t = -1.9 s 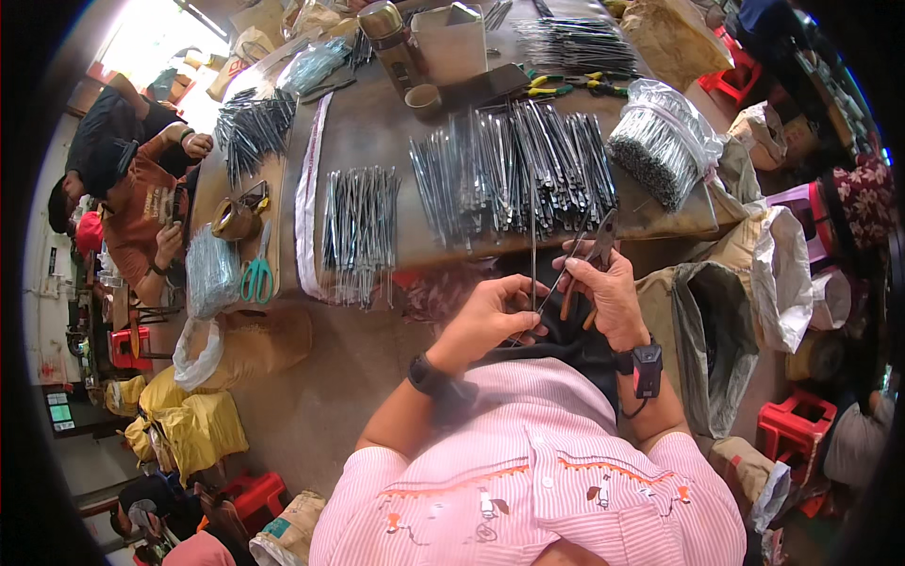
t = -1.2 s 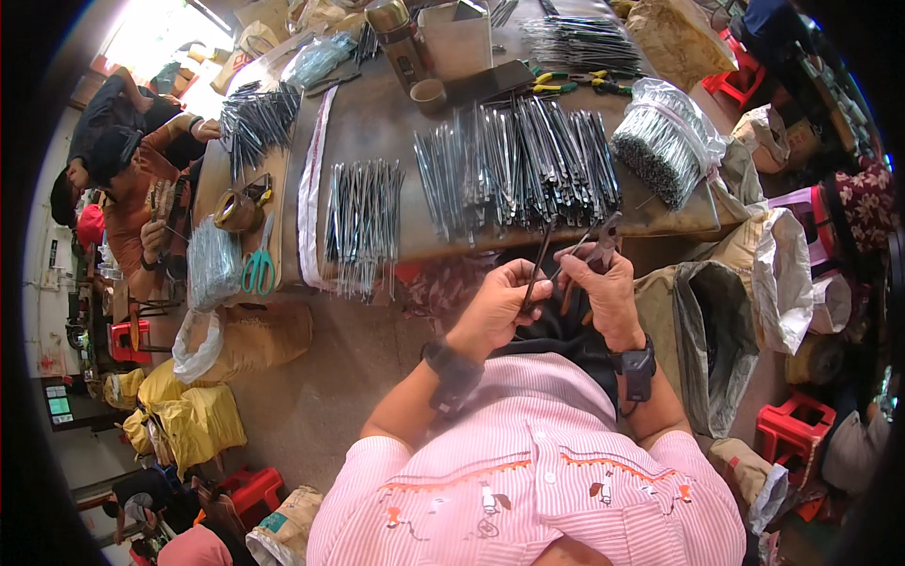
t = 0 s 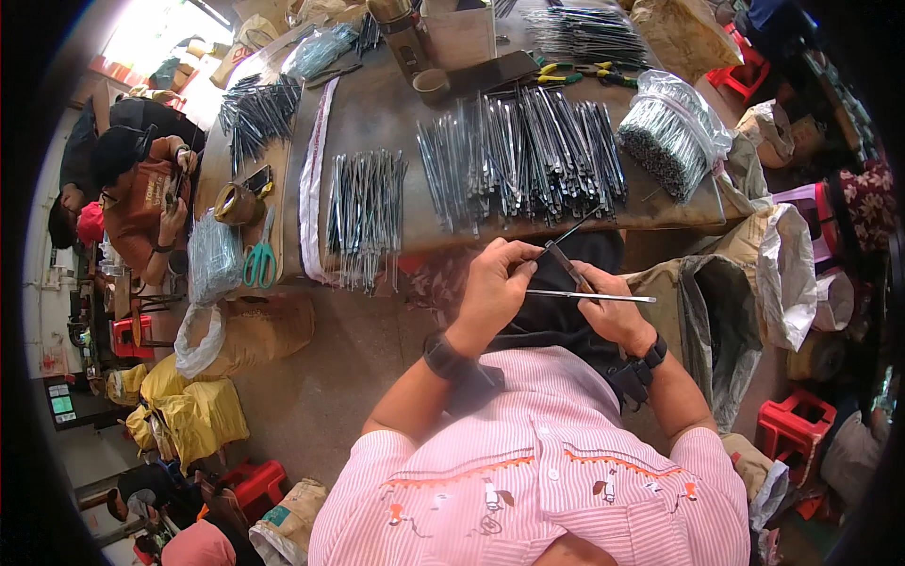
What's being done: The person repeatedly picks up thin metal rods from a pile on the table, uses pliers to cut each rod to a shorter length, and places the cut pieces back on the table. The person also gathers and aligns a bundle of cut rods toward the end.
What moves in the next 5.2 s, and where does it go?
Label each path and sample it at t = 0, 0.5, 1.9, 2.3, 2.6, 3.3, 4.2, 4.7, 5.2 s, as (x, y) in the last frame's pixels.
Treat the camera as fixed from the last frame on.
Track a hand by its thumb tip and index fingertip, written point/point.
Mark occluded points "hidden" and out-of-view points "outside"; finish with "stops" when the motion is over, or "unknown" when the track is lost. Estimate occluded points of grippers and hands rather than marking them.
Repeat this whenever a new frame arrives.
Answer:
brown-handled pliers: (570, 270) (569, 265) (569, 261) (600, 250) (667, 243) (670, 248) (657, 237) (605, 256) (626, 250)
flat metal rod: (590, 296) (554, 234) hidden hidden hidden hidden hidden hidden hidden
thin metal wire: (568, 233) (548, 235) hidden hidden hidden hidden hidden hidden hidden
flat metal rod: hidden hidden hidden hidden (415, 188) (412, 216) (502, 233) (523, 243) (506, 237)
thin metal wire: hidden hidden hidden hidden hidden (680, 216) (653, 220) (597, 244) (575, 252)
left hand: (532, 264)/(539, 251) (523, 274)/(516, 255) (431, 203)/(419, 202) (424, 209)/(415, 201) (406, 211)/(410, 205) (406, 248)/(414, 228) (498, 283)/(503, 268) (536, 283)/(532, 270) (529, 291)/(531, 269)
right hand: (585, 296)/(569, 260) (577, 288)/(570, 273) (574, 294)/(550, 262) (601, 285)/(581, 258) (669, 245)/(655, 228) (679, 227)/(672, 228) (639, 234)/(640, 226) (568, 259)/(572, 255) (595, 237)/(600, 223)

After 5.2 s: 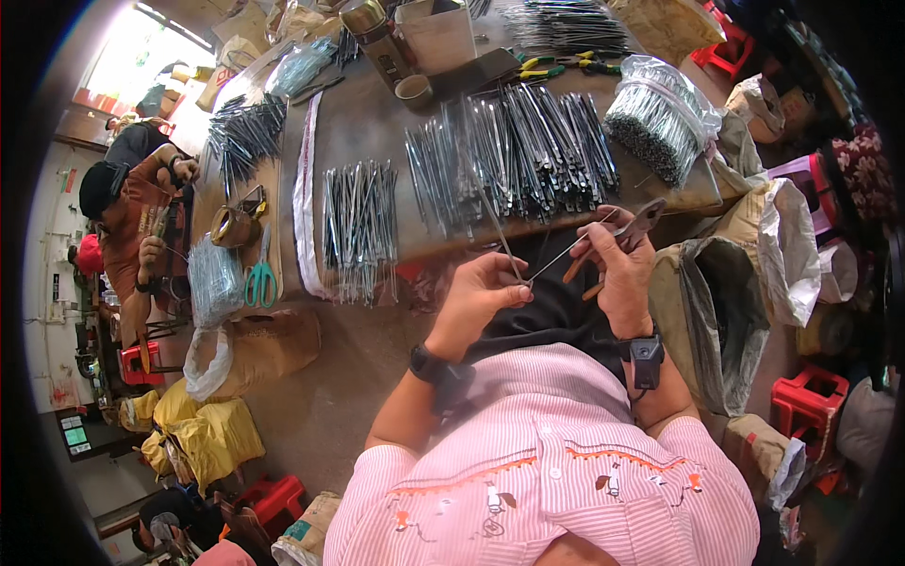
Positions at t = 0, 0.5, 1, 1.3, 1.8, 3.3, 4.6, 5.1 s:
brown-handled pliers: (622, 241) (602, 253) (600, 254) (607, 268) (577, 281) (556, 262) (656, 238) (642, 208)
flat metal rod: (501, 238) (536, 248) (525, 251) (537, 253) (570, 284) hidden hidden hidden
thin metal wire: (571, 248) (564, 270) (571, 252) (559, 247) (558, 244) hidden hidden hidden
left hand: (528, 291)/(528, 268) (545, 310)/(554, 287) (544, 278)/(543, 276) (540, 282)/(544, 272) (533, 279)/(540, 262) (414, 244)/(410, 236) (426, 216)/(415, 214) (421, 219)/(409, 212)
right hand: (589, 231)/(593, 216) (576, 247)/(577, 243) (570, 253)/(567, 249) (609, 247)/(586, 253) (584, 326)/(557, 293) (565, 296)/(544, 261) (660, 221)/(653, 216) (644, 181)/(642, 184)

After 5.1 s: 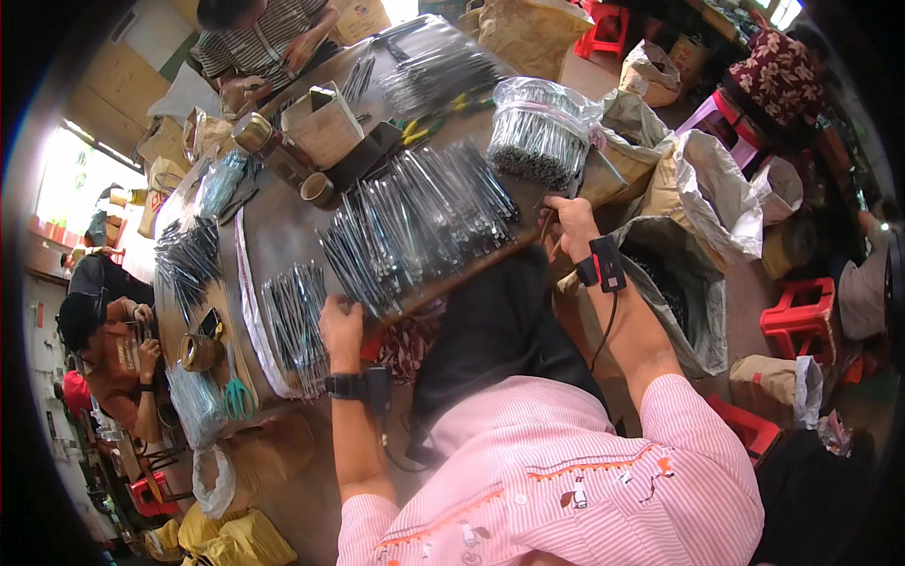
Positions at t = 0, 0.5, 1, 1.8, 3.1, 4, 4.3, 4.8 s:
brown-handled pliers: (552, 224) (561, 232) (575, 228) (553, 200) (547, 272) (519, 280) (532, 269) (532, 276)
flat metal rod: hidden hidden hidden hidden (452, 290) (439, 298) (457, 290) (481, 311)
thin metal wire: hidden hidden hidden hidden (527, 268) (504, 274) (498, 290) (505, 292)
left hand: (356, 304)/(345, 301) (355, 306)/(342, 301) (356, 302)/(346, 302) (351, 310)/(349, 306) (477, 329)/(468, 314) (465, 329)/(461, 316) (482, 345)/(481, 320) (481, 321)/(484, 319)
right hand: (544, 198)/(544, 201) (548, 212)/(545, 216) (564, 201)/(561, 205) (547, 209)/(546, 192) (516, 275)/(520, 267) (491, 289)/(493, 278) (507, 275)/(501, 264) (505, 285)/(500, 277)

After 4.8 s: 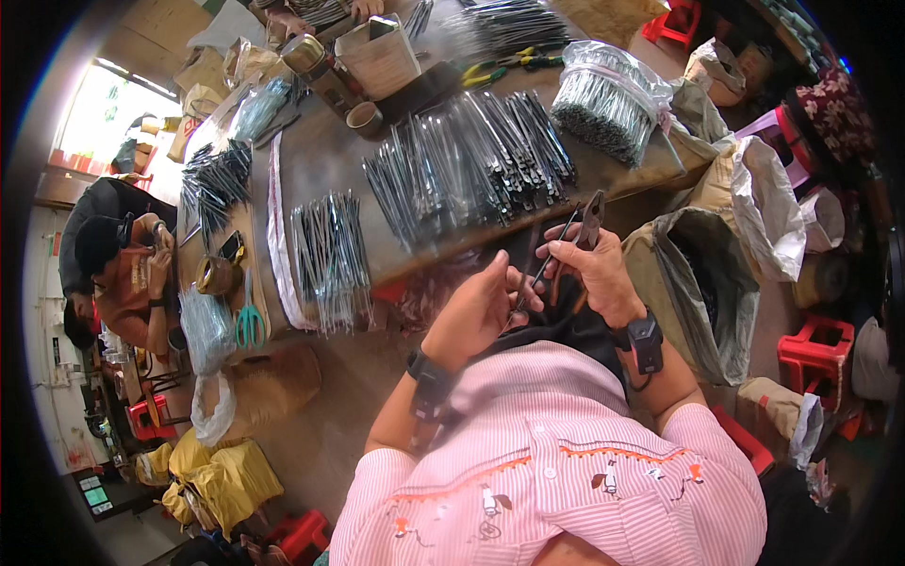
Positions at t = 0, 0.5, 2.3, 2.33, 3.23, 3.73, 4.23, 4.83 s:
brown-handled pliers: (583, 241) (595, 241) (592, 261) (595, 265) (565, 274) (564, 275) (556, 272) (552, 247)
flat metal rod: (526, 266) (530, 249) (534, 260) (537, 262) (588, 282) (584, 273) (530, 240) hidden
thin metal wire: (553, 252) (564, 253) (556, 247) (555, 247) (558, 231) (548, 238) (525, 240) hidden
left hand: (525, 277)/(527, 276) (538, 290)/(546, 273) (534, 287)/(542, 286) (533, 286)/(540, 284) (526, 269)/(532, 257) (526, 275)/(531, 267) (503, 295)/(487, 262) (365, 270)/(355, 263)
right hand: (554, 245)/(550, 236) (575, 229)/(572, 222) (594, 237)/(577, 246) (600, 240)/(581, 249) (578, 301)/(552, 265) (578, 293)/(576, 285) (568, 287)/(561, 274) (562, 278)/(540, 258)

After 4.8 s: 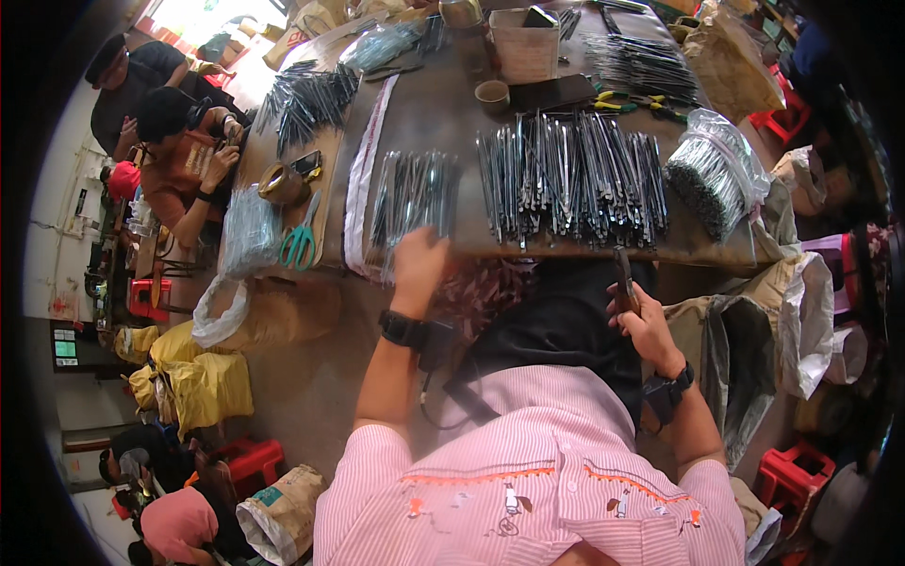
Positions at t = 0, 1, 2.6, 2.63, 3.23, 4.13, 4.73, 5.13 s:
brown-handled pliers: (626, 286) (697, 286) (740, 241) (740, 240) (687, 273) (647, 274) (638, 278) (644, 304)
flat metal rod: hidden hidden (500, 230) (504, 229) (572, 258) (587, 261) (582, 277) (623, 299)
thin metal wire: hidden hidden hidden hidden (657, 273) (609, 288) (605, 293) (614, 277)
left hand: (443, 237)/(435, 227) (482, 228)/(481, 221) (488, 262)/(492, 249) (492, 264)/(497, 250) (567, 300)/(570, 282) (583, 323)/(590, 301) (589, 287)/(586, 295) (593, 297)/(595, 289)
right hand: (625, 317)/(612, 291) (698, 294)/(683, 284) (746, 238)/(740, 234) (747, 235)/(741, 232) (673, 264)/(673, 260) (628, 273)/(625, 260) (615, 281)/(614, 273) (652, 292)/(632, 285)

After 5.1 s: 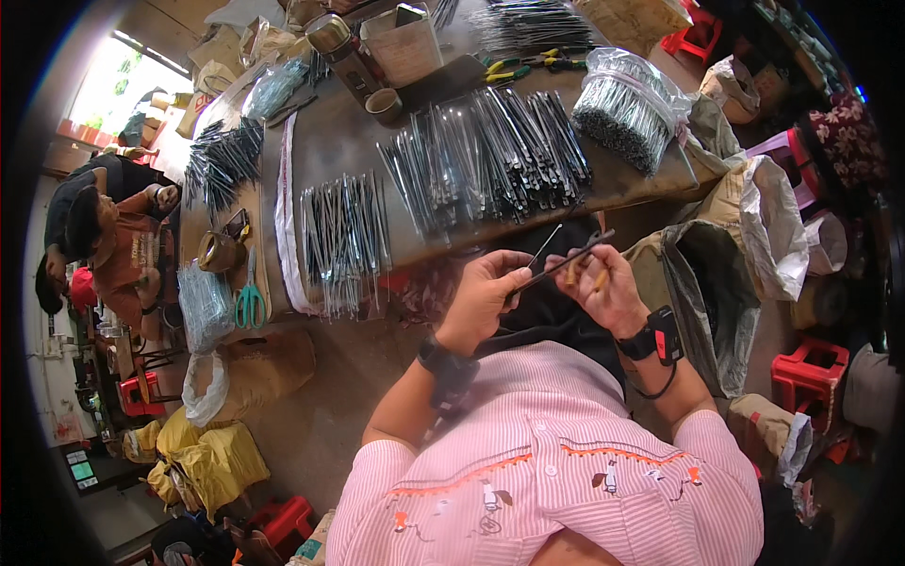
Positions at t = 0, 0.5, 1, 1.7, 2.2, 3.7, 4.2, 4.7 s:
brown-handled pliers: (587, 260) (565, 270) (564, 270) (560, 272) (553, 275) (559, 275) (535, 266) (558, 255)
flat metal rod: (561, 263) (582, 288) (580, 283) (578, 277) (569, 278) (577, 286) (491, 225) hidden
thin metal wire: (546, 243) (555, 232) (555, 232) (548, 239) (547, 233) (547, 236) (486, 231) hidden
left hand: (529, 270)/(531, 261) (524, 267)/(531, 254) (525, 268)/(532, 255) (525, 269)/(534, 257) (517, 270)/(526, 258) (516, 273)/(523, 260) (463, 268)/(459, 255) (334, 248)/(325, 249)
right hand: (591, 247)/(569, 246) (575, 307)/(553, 262) (579, 296)/(567, 273) (574, 301)/(573, 291) (568, 302)/(552, 275) (572, 297)/(559, 279) (546, 289)/(528, 262) (566, 284)/(543, 261)

